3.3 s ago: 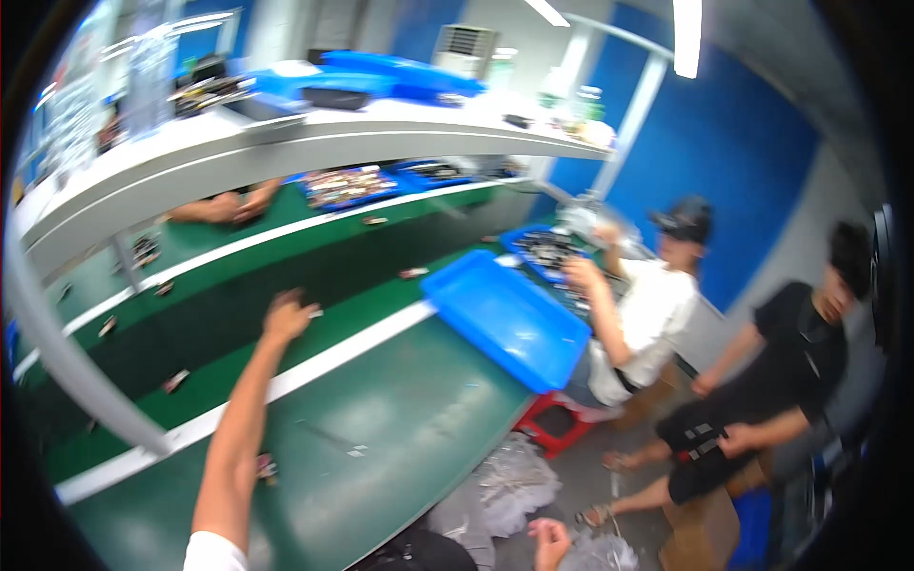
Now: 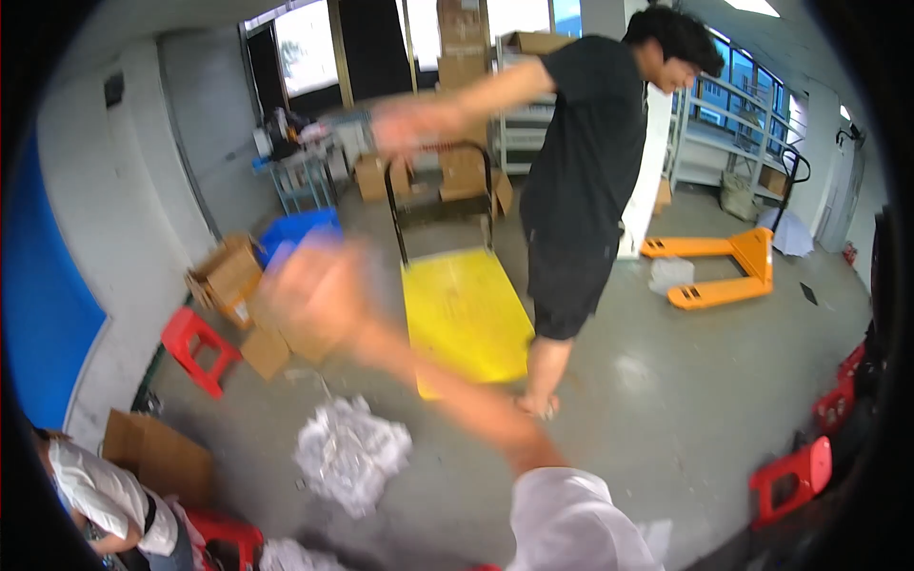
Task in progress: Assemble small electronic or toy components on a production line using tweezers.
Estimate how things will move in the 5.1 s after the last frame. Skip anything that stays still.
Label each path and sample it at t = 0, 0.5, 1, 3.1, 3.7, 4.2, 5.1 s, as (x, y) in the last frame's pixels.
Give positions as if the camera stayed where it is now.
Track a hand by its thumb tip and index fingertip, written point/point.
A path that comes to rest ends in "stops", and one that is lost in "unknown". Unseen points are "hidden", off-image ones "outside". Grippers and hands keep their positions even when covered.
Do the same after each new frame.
right hand: (329, 268)/(338, 258) (499, 499)/(492, 498) (450, 504)/(447, 508) unknown

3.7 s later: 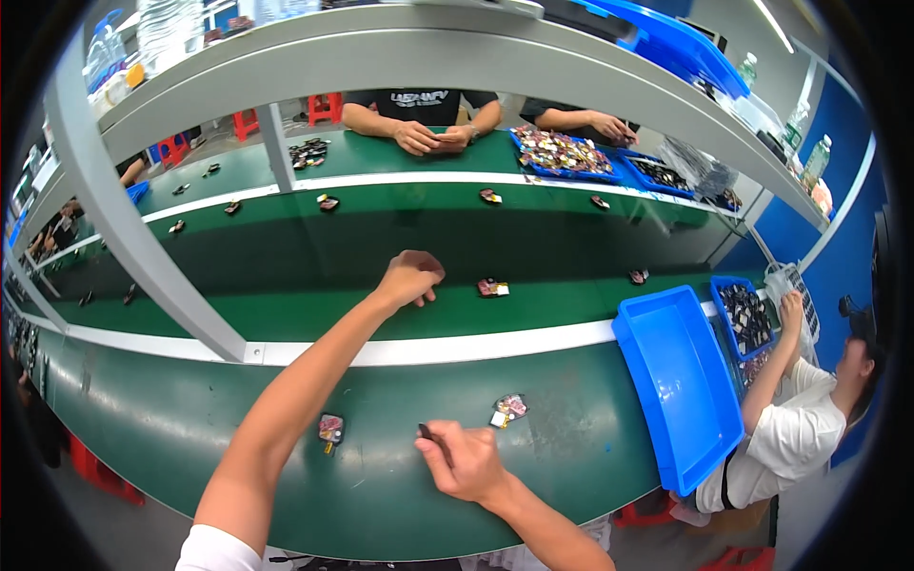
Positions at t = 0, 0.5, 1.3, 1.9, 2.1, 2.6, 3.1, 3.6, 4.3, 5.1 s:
black tweezers: (427, 434) (452, 415) (443, 364) (404, 416) (410, 402) (410, 397) (411, 417) stops
small black electronic module with battery: (493, 288) (476, 286) (334, 374) (335, 397) (333, 394) (331, 394) (348, 406) stops
left hand: (442, 271)/(442, 272) (477, 279)/(457, 283) (320, 369)/(327, 365) (335, 398)/(338, 385) (333, 395)/(336, 383) (329, 394)/(333, 382) (344, 409)/(345, 394) (344, 409)/(344, 396) (346, 411)/(348, 397) (347, 409)/(357, 401)
right hand: (422, 435)/(431, 429) (441, 411)/(453, 404) (424, 363)/(433, 352) (389, 424)/(401, 410) (401, 414)/(406, 399) (402, 405)/(411, 393) (384, 425)/(394, 413) stops

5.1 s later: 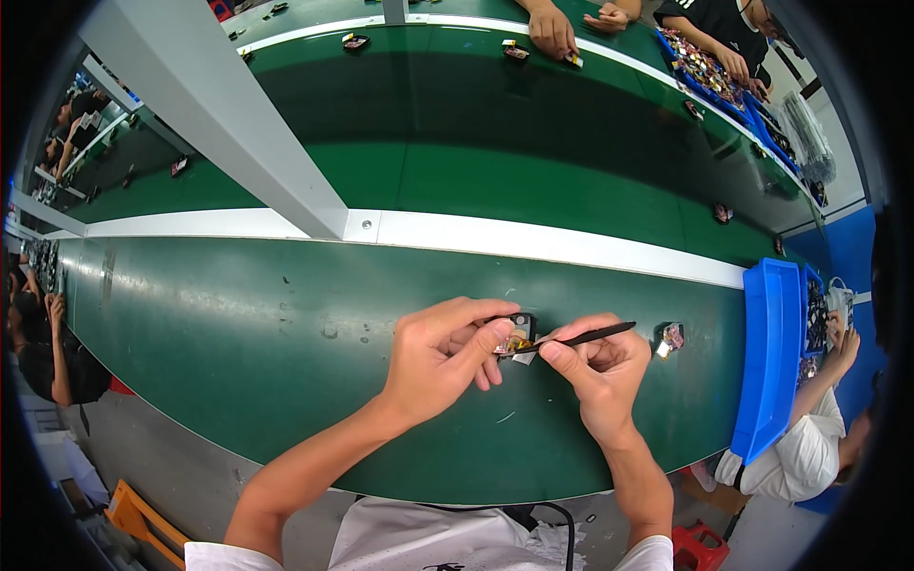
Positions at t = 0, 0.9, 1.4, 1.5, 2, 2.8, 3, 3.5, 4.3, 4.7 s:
black tweezers: (578, 338) (580, 369) (590, 345) (589, 349) (574, 374) (554, 400) (593, 364) (630, 269) (631, 284) (583, 357)
small black electronic module with battery: (516, 335) (519, 331) (518, 329) (514, 327) (516, 333) (510, 340) (515, 305) (455, 154) (435, 157) (435, 157)
small black electronic module with battery: (488, 351) (488, 351) (488, 351) (488, 351) (488, 351) (488, 351) (488, 351) (488, 351) (518, 317) (531, 327)
left hand: (505, 327)/(513, 314) (504, 328)/(515, 304) (506, 338)/(519, 306) (504, 334)/(516, 302) (507, 338)/(521, 308) (507, 336)/(516, 318) (504, 297)/(506, 281) (454, 148)/(441, 136) (509, 283)/(511, 272) (511, 310)/(509, 300)
right hand: (546, 345)/(557, 335) (541, 360)/(554, 359) (557, 349)/(572, 338) (555, 352)/(573, 341) (538, 369)/(552, 363) (542, 385)/(535, 380) (554, 351)/(568, 350) (614, 271)/(627, 265) (623, 283)/(634, 275) (555, 357)/(569, 349)

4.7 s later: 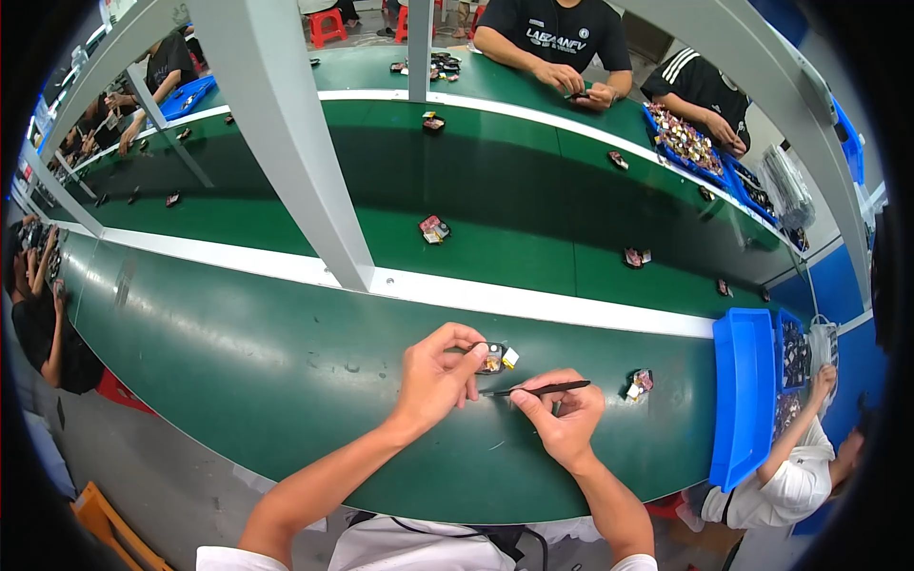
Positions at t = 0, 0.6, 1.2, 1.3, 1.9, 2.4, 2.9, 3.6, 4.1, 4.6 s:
black tweezers: (543, 390) (555, 371) (569, 362) (570, 361) (594, 357) (609, 377) (617, 376) (623, 377) (630, 382) (634, 400)
small black electronic module with battery: (494, 358) (510, 362) (527, 364) (531, 363) (560, 360) (573, 359) (584, 359) (592, 363) (597, 365) (606, 365)
left hand: (482, 351)/(481, 344) (501, 363)/(501, 352) (514, 368)/(516, 352) (515, 367)/(517, 351) (539, 362)/(540, 348) (555, 357)/(557, 347) (568, 360)/(569, 343) (577, 360)/(579, 348) (585, 360)/(587, 350) (597, 371)/(601, 348)
right hand: (519, 390)/(531, 383) (536, 370)/(546, 364) (551, 367)/(555, 363) (551, 368)/(558, 362) (576, 364)/(581, 358) (586, 374)/(596, 372) (594, 374)/(605, 371) (601, 377)/(612, 373) (607, 382)/(620, 376) (613, 388)/(624, 389)

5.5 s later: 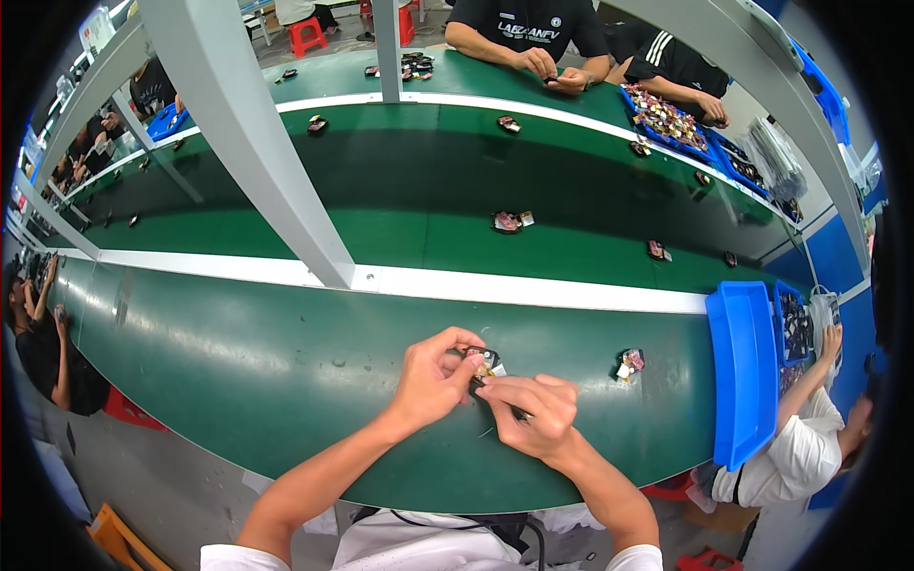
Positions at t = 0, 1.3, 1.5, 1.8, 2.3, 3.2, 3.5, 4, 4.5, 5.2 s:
black tweezers: (511, 405) (516, 387) (521, 384) (498, 398) (511, 381) (544, 367) (533, 368) (534, 363) (545, 359) (538, 376)
small black electronic module with battery: (486, 367) (474, 287) (430, 231) (417, 218) (363, 225) stops
small black electronic module with battery: (511, 221) (511, 221) (511, 221) (511, 221) (471, 225) (486, 368) stops
left hand: (478, 356)/(482, 346) (454, 277)/(457, 271) (414, 221)/(414, 216) (403, 204)/(392, 190) (454, 209)/(435, 213) (483, 361)/(480, 355) (483, 360)/(478, 353) (482, 362)/(479, 356) (476, 359)/(483, 347) (472, 356)/(482, 346)
right hand: (492, 389)/(490, 392) (511, 378)/(515, 382) (508, 372)/(516, 376) (489, 389)/(496, 390) (495, 379)/(505, 378) (519, 374)/(531, 364) (511, 373)/(524, 363) (511, 369)/(522, 362) (519, 365)/(528, 357) (505, 376)/(517, 373)

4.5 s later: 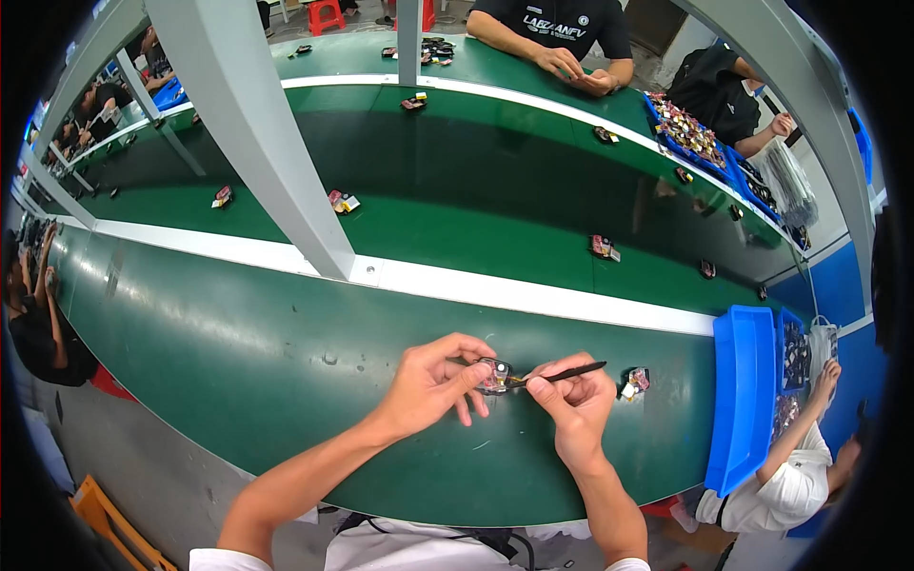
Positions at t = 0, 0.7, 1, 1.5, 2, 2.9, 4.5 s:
black tweezers: (563, 375) (554, 395) (550, 392) (550, 402) (545, 406) (534, 426) (567, 357)
small black electronic module with battery: (496, 375) (496, 377) (495, 385) (488, 378) (493, 379) (494, 382) (389, 197)
small black electronic module with battery: (604, 248) (604, 248) (604, 248) (604, 248) (604, 248) (604, 248) (471, 209)
left hand: (485, 370)/(493, 356) (481, 366)/(492, 356) (480, 370)/(492, 361) (474, 362)/(482, 358) (482, 365)/(489, 358) (491, 376)/(492, 364) (488, 205)/(479, 201)
right hand: (534, 381)/(544, 372) (517, 392)/(531, 390) (514, 395)/(527, 387) (520, 398)/(538, 392) (512, 401)/(529, 396) (511, 407)/(515, 411) (555, 355)/(549, 346)

